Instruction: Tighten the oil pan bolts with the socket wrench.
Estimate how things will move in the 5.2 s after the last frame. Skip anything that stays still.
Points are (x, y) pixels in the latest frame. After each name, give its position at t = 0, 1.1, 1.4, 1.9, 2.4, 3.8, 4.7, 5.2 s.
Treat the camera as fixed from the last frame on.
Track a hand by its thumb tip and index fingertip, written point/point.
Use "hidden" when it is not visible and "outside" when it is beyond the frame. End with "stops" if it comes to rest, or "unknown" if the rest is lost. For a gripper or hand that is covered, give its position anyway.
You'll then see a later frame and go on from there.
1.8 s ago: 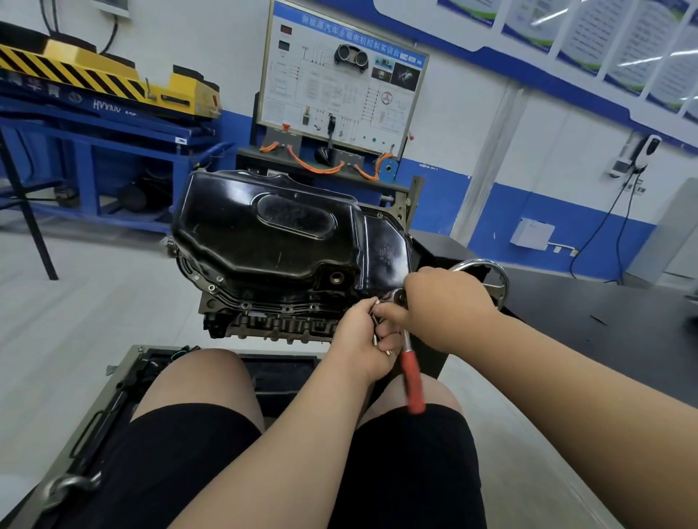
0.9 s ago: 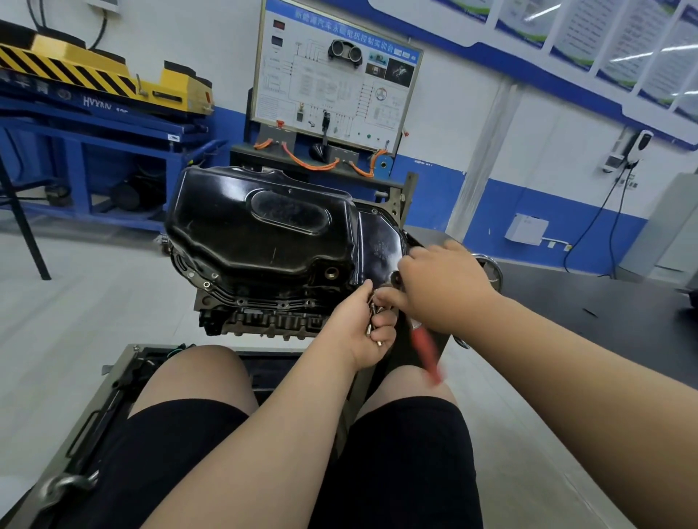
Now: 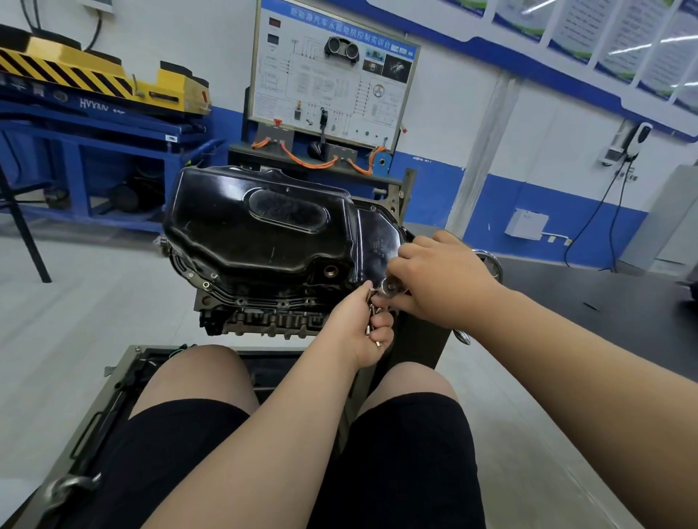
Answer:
red-handled socket wrench: (393, 285) (380, 292) (385, 290) (383, 301) (377, 294) (398, 288) (405, 296) (402, 306)
handful of small metal bolts: (372, 324) (351, 353) (342, 349) (318, 349) (313, 334) (335, 334) (326, 343) (321, 347)
small metal bolt: hidden hidden hidden hidden hidden (342, 299) (333, 314) (328, 317)
left hand: (375, 284)/(383, 297) (360, 319)/(366, 315) (349, 323)/(357, 316) (325, 317)/(331, 320) (310, 312)/(323, 324) (331, 304)/(345, 310) (327, 305)/(341, 322) (327, 309)/(336, 325)
right hand: (380, 295)/(394, 278) (369, 296)/(394, 281) (379, 294)/(381, 279) (382, 301)/(389, 294) (372, 287)/(369, 281) (401, 291)/(396, 279) (406, 302)/(396, 289) (405, 308)/(398, 299)

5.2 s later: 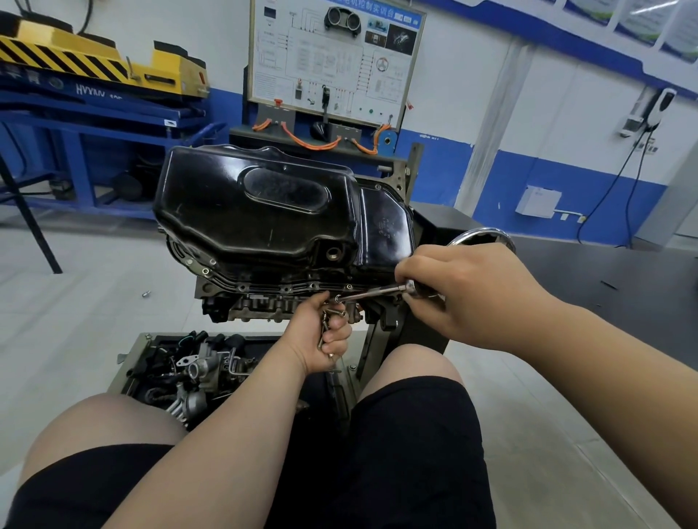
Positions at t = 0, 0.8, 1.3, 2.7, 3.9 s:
red-handled socket wrench: (408, 288) (405, 284) (417, 284) (422, 273) (388, 299)
handful of small metal bolts: (325, 333) (330, 326) (330, 328) (324, 310) (309, 318)
small metal bolt: (332, 301) (337, 298) (338, 300) (333, 303) (321, 289)
left hand: (330, 293)/(339, 309) (330, 293)/(345, 309) (332, 294)/(348, 308) (333, 306)/(318, 305) (316, 286)/(322, 289)
right hand: (411, 291)/(403, 281) (405, 291)/(397, 277) (412, 291)/(406, 277) (416, 281)/(407, 268) (394, 298)/(393, 292)

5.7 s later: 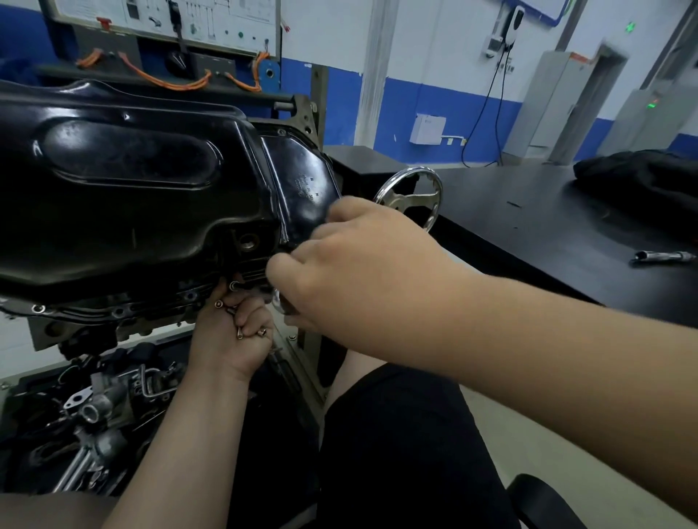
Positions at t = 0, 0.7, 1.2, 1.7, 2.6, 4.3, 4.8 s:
red-handled socket wrench: (279, 300) (290, 299) (283, 305) (275, 310) (277, 296) (251, 275) (299, 357)
right hand: (275, 281)/(294, 282) (303, 250)/(298, 280) unknown

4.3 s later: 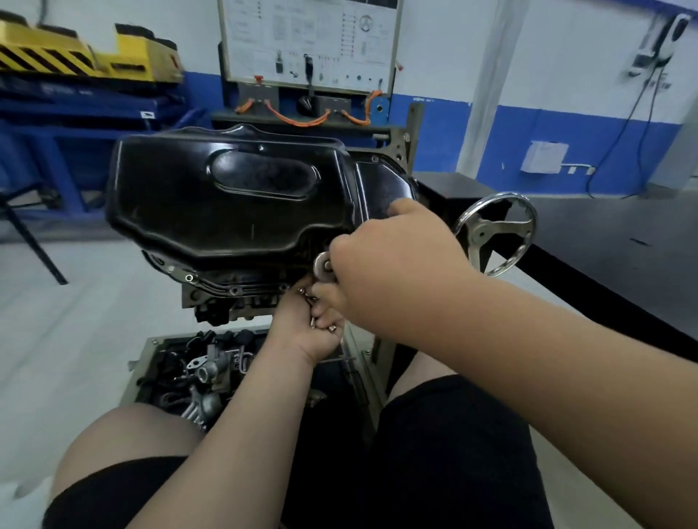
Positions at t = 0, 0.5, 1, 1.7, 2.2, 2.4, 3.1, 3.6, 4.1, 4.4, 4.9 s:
red-handled socket wrench: (325, 266) (352, 337) (354, 329) (347, 288) (355, 283) (353, 338) (353, 274) (343, 280) (363, 266) (356, 274) (368, 275)
handful of small metal bolts: hidden (322, 314) (320, 314) (337, 322) (347, 326) (334, 322) (344, 326) (344, 325) stops
right hand: (321, 270)/(362, 285) (317, 274)/(382, 289) (319, 275)/(393, 289) (355, 271)/(349, 271) (359, 275)/(360, 270) (327, 288)/(401, 303) (359, 262)/(355, 249) (350, 275)/(349, 259) (348, 274)/(387, 262) (368, 268)/(356, 246) (367, 281)/(374, 255)

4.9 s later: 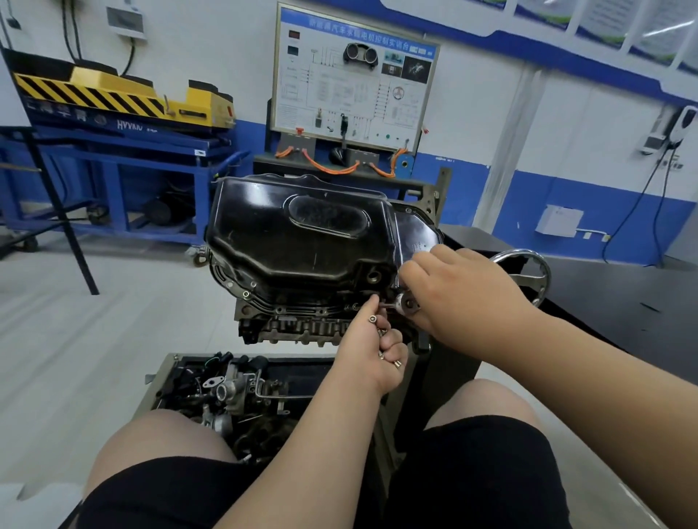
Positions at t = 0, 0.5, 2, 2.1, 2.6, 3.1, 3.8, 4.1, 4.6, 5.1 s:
red-handled socket wrench: (407, 303) (408, 296) (395, 350) (403, 352) (393, 347) (394, 348) (387, 304) (395, 355) (392, 353) (378, 298)
handful of small metal bolts: (383, 344) (386, 343) (366, 334) (366, 340) (363, 338) (363, 336) (372, 344) stops
right hand: (405, 308)/(414, 287) (398, 308)/(413, 287) (365, 303)/(416, 302) (368, 309)/(416, 307) (358, 300)/(412, 302) (362, 300)/(410, 299) (396, 298)/(384, 287) (365, 312)/(418, 315) (365, 305)/(417, 309) (371, 307)/(400, 295)

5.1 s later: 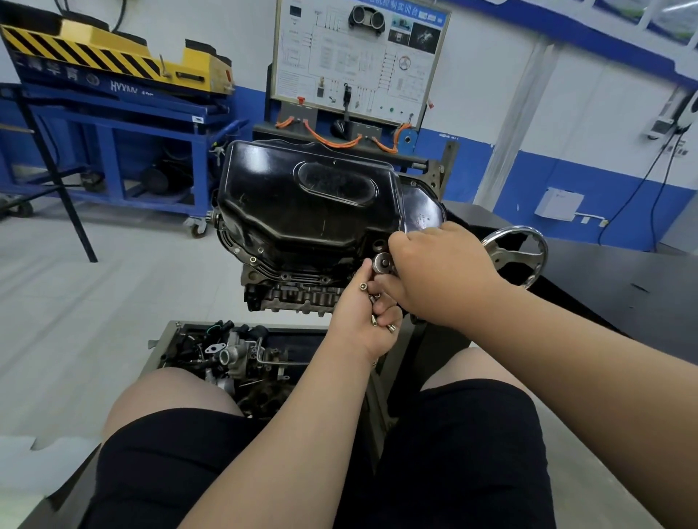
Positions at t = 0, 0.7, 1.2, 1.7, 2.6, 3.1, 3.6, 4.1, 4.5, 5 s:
red-handled socket wrench: (384, 264) (383, 258) (387, 253) (410, 230) (389, 229) (391, 235) (402, 222) (379, 269) (386, 277) (365, 249)
handful of small metal bolts: (374, 311) (367, 337) (372, 366) (358, 382) (321, 355) (323, 358) (326, 352) (338, 321) (334, 316) (331, 308)
small metal bolt: hidden hidden hidden hidden (314, 319) (320, 319) (327, 308) (334, 293) (334, 280) (330, 276)
left hand: (375, 261)/(377, 279) (364, 311)/(373, 310) (379, 347)/(384, 340) (355, 356)/(362, 353) (320, 318)/(317, 330) (316, 314)/(324, 324) (323, 299)/(328, 312) (339, 290)/(344, 291) (333, 281)/(339, 288) (333, 274)/(338, 278)
right hand: (377, 272)/(406, 262) (376, 260)/(402, 252) (381, 253)/(408, 256) (402, 235)/(424, 226) (380, 236)/(393, 232) (381, 239)/(396, 246) (391, 227)/(402, 233) (367, 284)/(383, 265) (380, 281)/(377, 261) (359, 253)/(358, 229)

